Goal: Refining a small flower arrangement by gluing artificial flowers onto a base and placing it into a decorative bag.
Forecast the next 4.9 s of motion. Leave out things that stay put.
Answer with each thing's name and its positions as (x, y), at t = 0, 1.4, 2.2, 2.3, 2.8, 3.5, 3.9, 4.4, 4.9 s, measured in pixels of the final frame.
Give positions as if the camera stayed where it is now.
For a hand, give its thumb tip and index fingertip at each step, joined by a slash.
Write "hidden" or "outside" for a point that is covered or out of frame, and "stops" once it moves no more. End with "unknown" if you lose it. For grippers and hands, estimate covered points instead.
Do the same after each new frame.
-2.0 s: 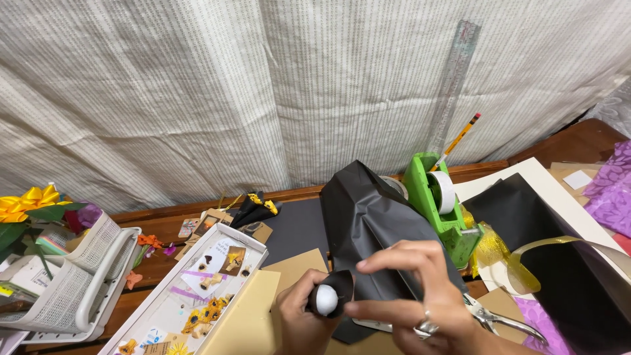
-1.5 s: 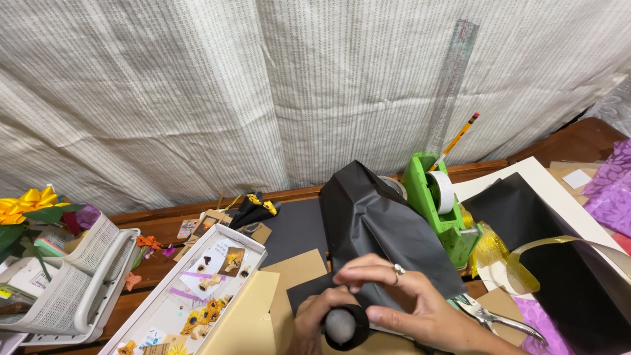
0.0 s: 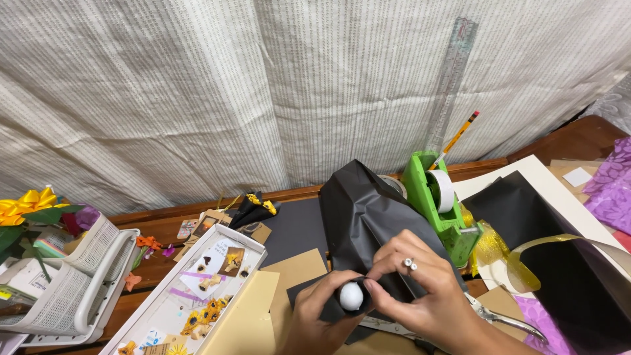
black paper cone with white filling: (350, 298) (347, 289) (350, 274) (350, 274) (349, 278) (351, 284) (350, 284) (345, 278) (339, 284)
left hand: (371, 301)/(362, 285) (356, 301)/(344, 273) (357, 285)/(360, 258) (356, 285)/(360, 258) (358, 289)/(362, 265) (361, 294)/(349, 272) (354, 288)/(348, 272) (346, 286)/(338, 265) (334, 297)/(339, 263)
right hand: (362, 282)/(372, 283) (353, 304)/(356, 286) (362, 279)/(356, 259) (363, 279)/(356, 259) (363, 282)/(357, 264) (386, 259)/(397, 258) (386, 262)/(406, 274) (355, 281)/(345, 257) (351, 287)/(349, 259)

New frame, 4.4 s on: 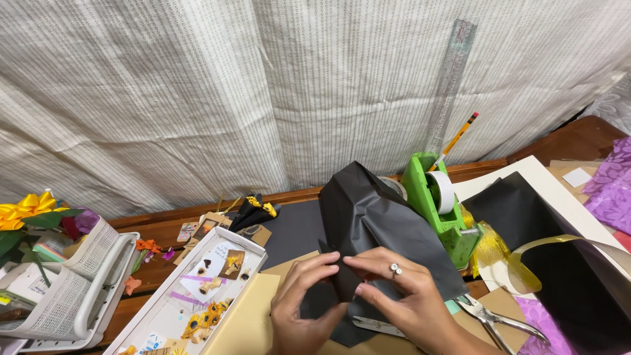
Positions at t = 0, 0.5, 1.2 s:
left hand: (347, 290)/(339, 269) (336, 301)/(340, 267) (332, 286)/(336, 259)

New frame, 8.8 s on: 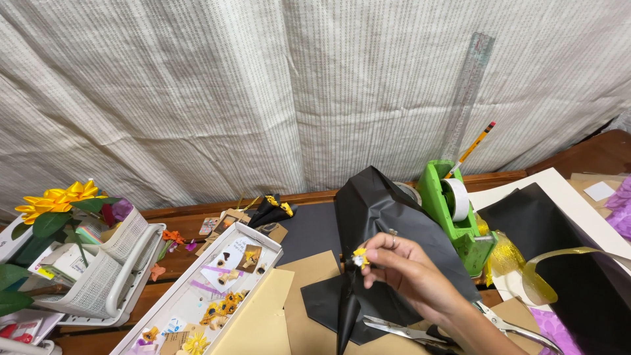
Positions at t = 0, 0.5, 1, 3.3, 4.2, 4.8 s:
small yellow flower: (360, 258) (369, 249) (346, 304) (358, 242) (367, 244) (389, 263)
black-handled scissors: (414, 334) (414, 334) (414, 334) (418, 341) (435, 324) (431, 285)
right hand: (366, 255)/(365, 258) (376, 246)/(375, 251) (355, 293)/(356, 297) (445, 345)/outside (474, 332)/(453, 335) (453, 313)/(458, 273)

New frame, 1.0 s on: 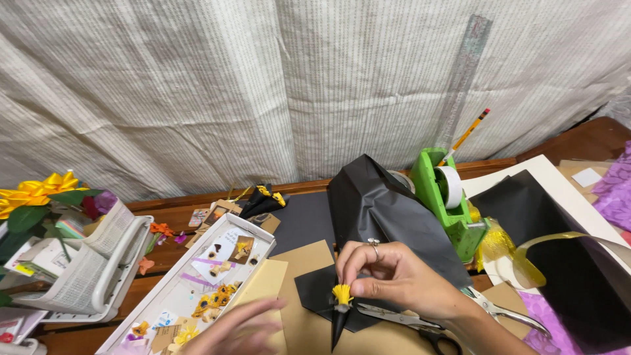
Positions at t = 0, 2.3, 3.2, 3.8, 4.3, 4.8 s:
small yellow flower: (342, 296) (353, 232) (362, 235) (385, 253) (393, 254) (398, 261)
black-handled scissors: (406, 320) (410, 327) (427, 310) (426, 273) (426, 274) (422, 279)
right hand: (351, 284)/(352, 288) (436, 329)/(441, 341) (464, 317)/(444, 320) (447, 300)/(453, 261) (444, 299)/(446, 259) (424, 312)/(426, 285)

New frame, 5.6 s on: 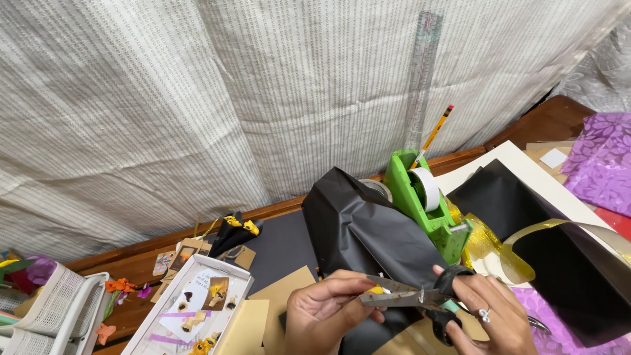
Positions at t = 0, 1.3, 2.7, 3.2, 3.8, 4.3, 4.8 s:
black-handled scissors: (422, 296) (423, 297) (429, 296) (433, 297) (438, 290) (424, 298) (424, 298)
left hand: (370, 302)/(374, 287) (366, 289)/(372, 273) (363, 280)/(379, 276) (375, 295)/(387, 290) (382, 309)/(383, 286) (372, 293)/(379, 279) (367, 296)/(372, 290)
right hand: (446, 308)/(440, 273) (447, 311)/(439, 269) (454, 303)/(442, 266) (460, 300)/(449, 271) (434, 321)/(435, 270) (444, 317)/(432, 270) (448, 308)/(439, 269)

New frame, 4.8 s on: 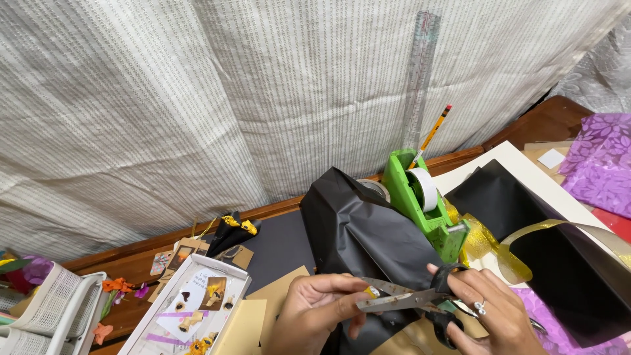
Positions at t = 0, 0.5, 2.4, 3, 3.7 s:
small yellow flower: (371, 292) hidden (315, 318) stops
black-handled scissors: (422, 298) (422, 305) (491, 233) (469, 248) (457, 253)
small yellow flower with dark center: (214, 292) (214, 292) (214, 292) (216, 293) (207, 275)
left hand: (365, 296)/(370, 290) (372, 304)/(383, 297) (169, 350)/outside (205, 294)/(218, 285) (205, 292)/(207, 284)
right hand: (446, 308)/(437, 269) (445, 311)/(435, 273) (468, 266)/(458, 249) (453, 278)/(444, 261) (440, 289)/(435, 274)

